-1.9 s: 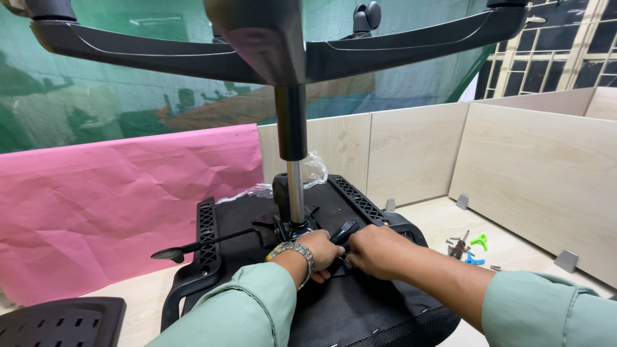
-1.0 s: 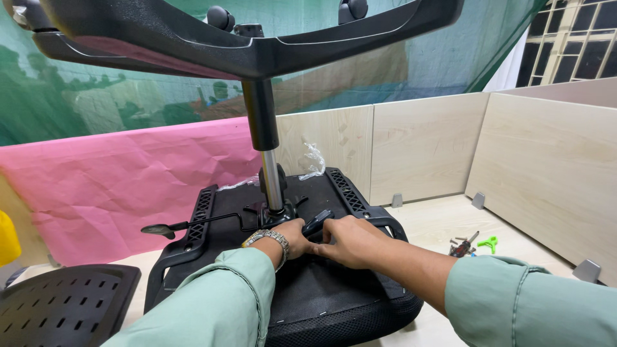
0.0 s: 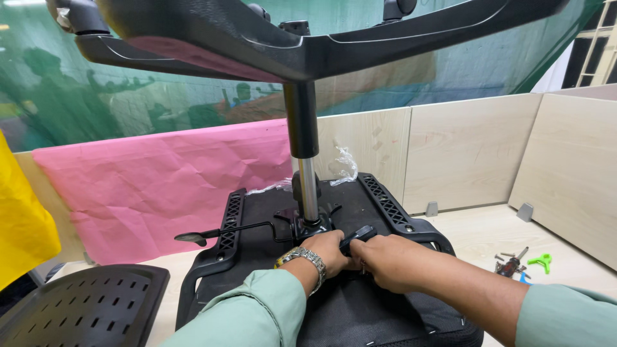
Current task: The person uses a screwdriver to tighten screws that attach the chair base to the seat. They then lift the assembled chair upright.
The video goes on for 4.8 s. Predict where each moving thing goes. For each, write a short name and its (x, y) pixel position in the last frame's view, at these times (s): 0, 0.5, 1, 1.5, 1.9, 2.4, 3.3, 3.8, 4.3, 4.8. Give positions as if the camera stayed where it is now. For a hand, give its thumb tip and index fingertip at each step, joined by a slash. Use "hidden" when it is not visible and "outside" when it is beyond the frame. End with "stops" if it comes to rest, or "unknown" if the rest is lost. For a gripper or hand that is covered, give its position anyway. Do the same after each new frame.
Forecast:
black-handled screwdriver: (355, 239) (351, 240) (345, 248) (353, 248) (358, 245) (355, 243) (353, 243) (359, 238) (296, 192) (294, 120)
left hand: (363, 267)/(339, 239) (361, 266)/(339, 248) (359, 266)/(334, 251) (373, 269)/(338, 252) (372, 266)/(337, 251) (372, 263)/(335, 250) (369, 258)/(332, 254) (373, 251)/(342, 248) (315, 194)/(301, 214) (316, 131)/(297, 125)
right hand: (370, 268)/(361, 260) (362, 266)/(368, 258) (361, 270)/(370, 258) (377, 252)/(382, 255) (487, 264)/(499, 267) (513, 303)/(525, 297) (505, 273)/(507, 277) (420, 223)/(414, 218) (408, 251)/(396, 236) (332, 212)/(332, 179)

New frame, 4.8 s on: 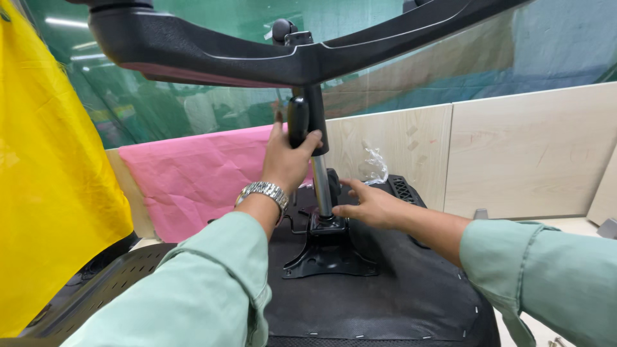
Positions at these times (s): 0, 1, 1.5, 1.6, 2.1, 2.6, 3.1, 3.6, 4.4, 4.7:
black wheeled chair base with gas cylinder and mounting plate: (312, 118) (323, 124) (336, 96) (348, 84) (506, 38) (483, 38) (257, 91) (224, 84) outside outside
black-handled screwdriver: (298, 123) (330, 81) (330, 23) (338, 5) outside outside outside outside outside outside
left hand: (317, 134)/(302, 128) (351, 87)/(338, 84) (357, 23)/(356, 35) (370, 4)/(370, 10) outside outside outside outside outside outside
right hand: (336, 211)/(344, 180) (314, 209)/(321, 210) (337, 196)/(342, 196) (355, 192)/(358, 190) (502, 193)/(500, 188) (487, 192)/(484, 178) (389, 218)/(394, 191) (446, 210)/(397, 152) outside unknown

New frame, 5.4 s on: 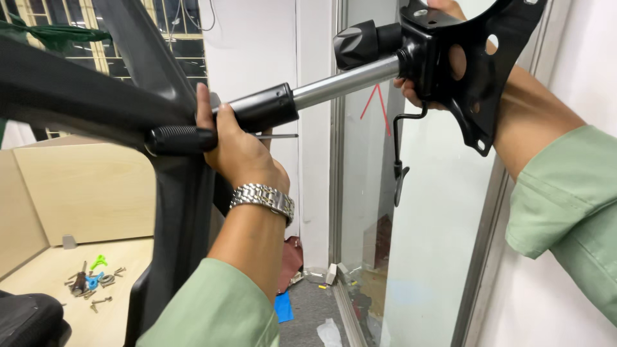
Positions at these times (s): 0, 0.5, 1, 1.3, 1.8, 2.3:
black wheeled chair base with gas cylinder and mounting plate: (253, 112) (301, 202) (323, 281) (329, 343) outside outside
black-handled screwdriver: (198, 139) (264, 230) (290, 314) (297, 344) outside outside
left hand: (225, 108)/(201, 86) (277, 209)/(275, 202) (303, 292)/(303, 286) (313, 326)/(328, 331) outside outside
right hand: (437, 3)/(381, 69) (391, 40)/(379, 96) (341, 167)/(363, 152) (302, 272)/(318, 231) (283, 326)/(288, 291) outside/(298, 310)

